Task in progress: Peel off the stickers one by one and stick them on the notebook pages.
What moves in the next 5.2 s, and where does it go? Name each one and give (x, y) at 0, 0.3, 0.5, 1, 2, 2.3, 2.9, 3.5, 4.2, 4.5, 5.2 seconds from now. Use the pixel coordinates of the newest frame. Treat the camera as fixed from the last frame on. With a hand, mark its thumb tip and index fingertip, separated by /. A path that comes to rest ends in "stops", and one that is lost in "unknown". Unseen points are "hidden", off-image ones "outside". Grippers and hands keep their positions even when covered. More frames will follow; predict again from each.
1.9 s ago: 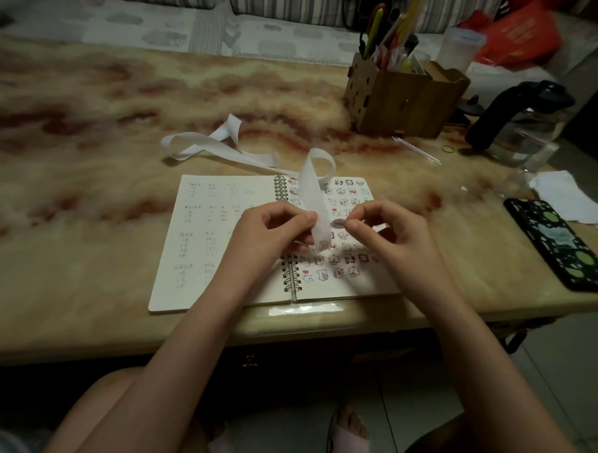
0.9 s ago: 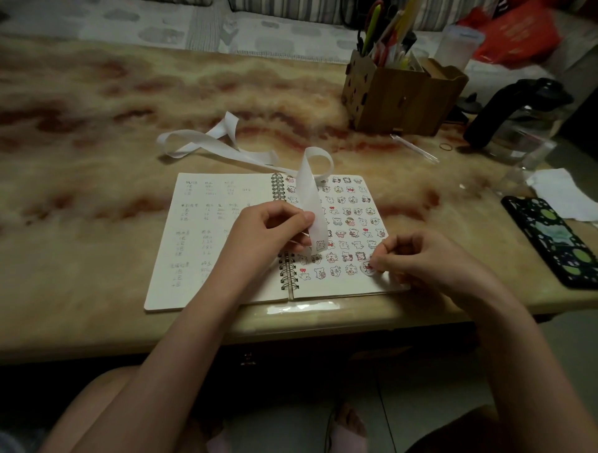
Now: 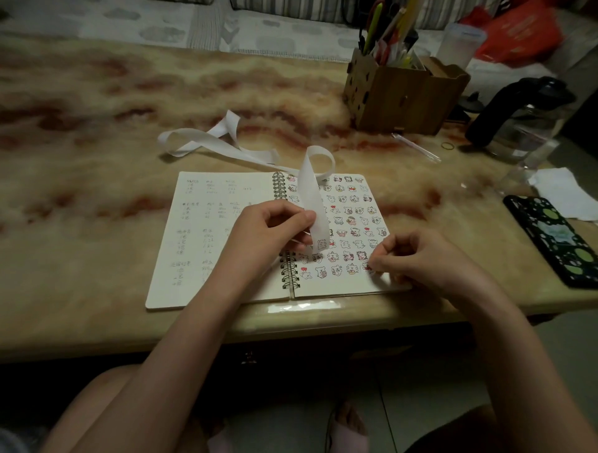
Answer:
long white sticker backing strip: (306, 176) (306, 176) (307, 176) (308, 176) (308, 174) (313, 176) (320, 176) (327, 175) (313, 175) stops
small cartoon sticker: (321, 244) (321, 244) (321, 244) (321, 244) (327, 239) (329, 237) (334, 231) (337, 233) (367, 235) (386, 259) (385, 268)
left hand: (312, 215)/(314, 221) (312, 215)/(314, 222) (312, 215)/(314, 221) (313, 215)/(315, 222) (314, 209)/(316, 214) (316, 209)/(321, 214) (327, 218)/(333, 224) (331, 222)/(338, 225) (322, 219)/(327, 227) stops
right hand: (369, 265)/(371, 265) (365, 266)/(370, 265) (359, 266)/(371, 266) (369, 256)/(377, 253) (363, 219)/(367, 218) (334, 238)/(340, 223) (340, 230)/(340, 226) (340, 232)/(343, 230) (368, 233)/(373, 233) (387, 256)/(388, 259) (385, 263)/(389, 266)

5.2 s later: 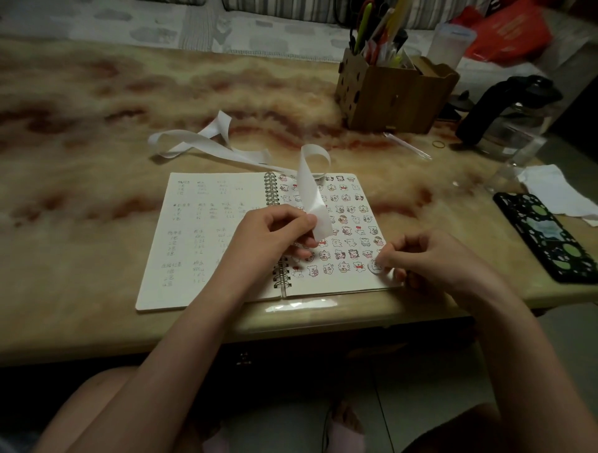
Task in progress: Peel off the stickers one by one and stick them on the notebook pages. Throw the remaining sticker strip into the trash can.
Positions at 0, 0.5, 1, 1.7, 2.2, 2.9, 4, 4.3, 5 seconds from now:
long white sticker backing strip: (305, 176) (305, 176) (305, 176) (305, 176) (305, 176) (306, 174) (228, 145) (223, 139) (205, 158)
left hand: (313, 218)/(318, 228) (313, 218)/(319, 227) (313, 218)/(318, 227) (313, 218)/(318, 227) (312, 218)/(317, 227) (310, 221)/(314, 222) (229, 167)/(194, 113) (222, 167)/(211, 143) (201, 158)/(193, 136)
right hand: (376, 261)/(379, 264) (376, 261)/(379, 264) (376, 261)/(379, 266) (370, 262)/(383, 256) (368, 261)/(381, 253) (383, 225)/(388, 228) (240, 168)/(253, 151) (251, 163)/(250, 158) (205, 164)/(194, 136)

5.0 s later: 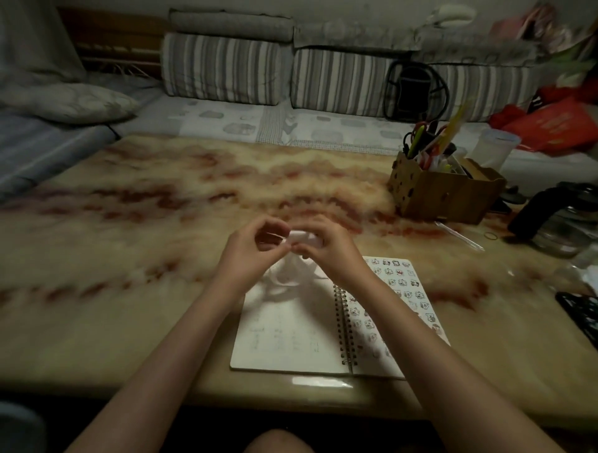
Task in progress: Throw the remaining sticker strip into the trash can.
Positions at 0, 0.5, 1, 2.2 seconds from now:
long white sticker backing strip: (294, 246) (206, 290) outside outside
left hand: (291, 245)/(290, 231) (221, 295)/(213, 266) outside outside
right hand: (291, 249)/(286, 227) (216, 284)/(204, 279) outside outside

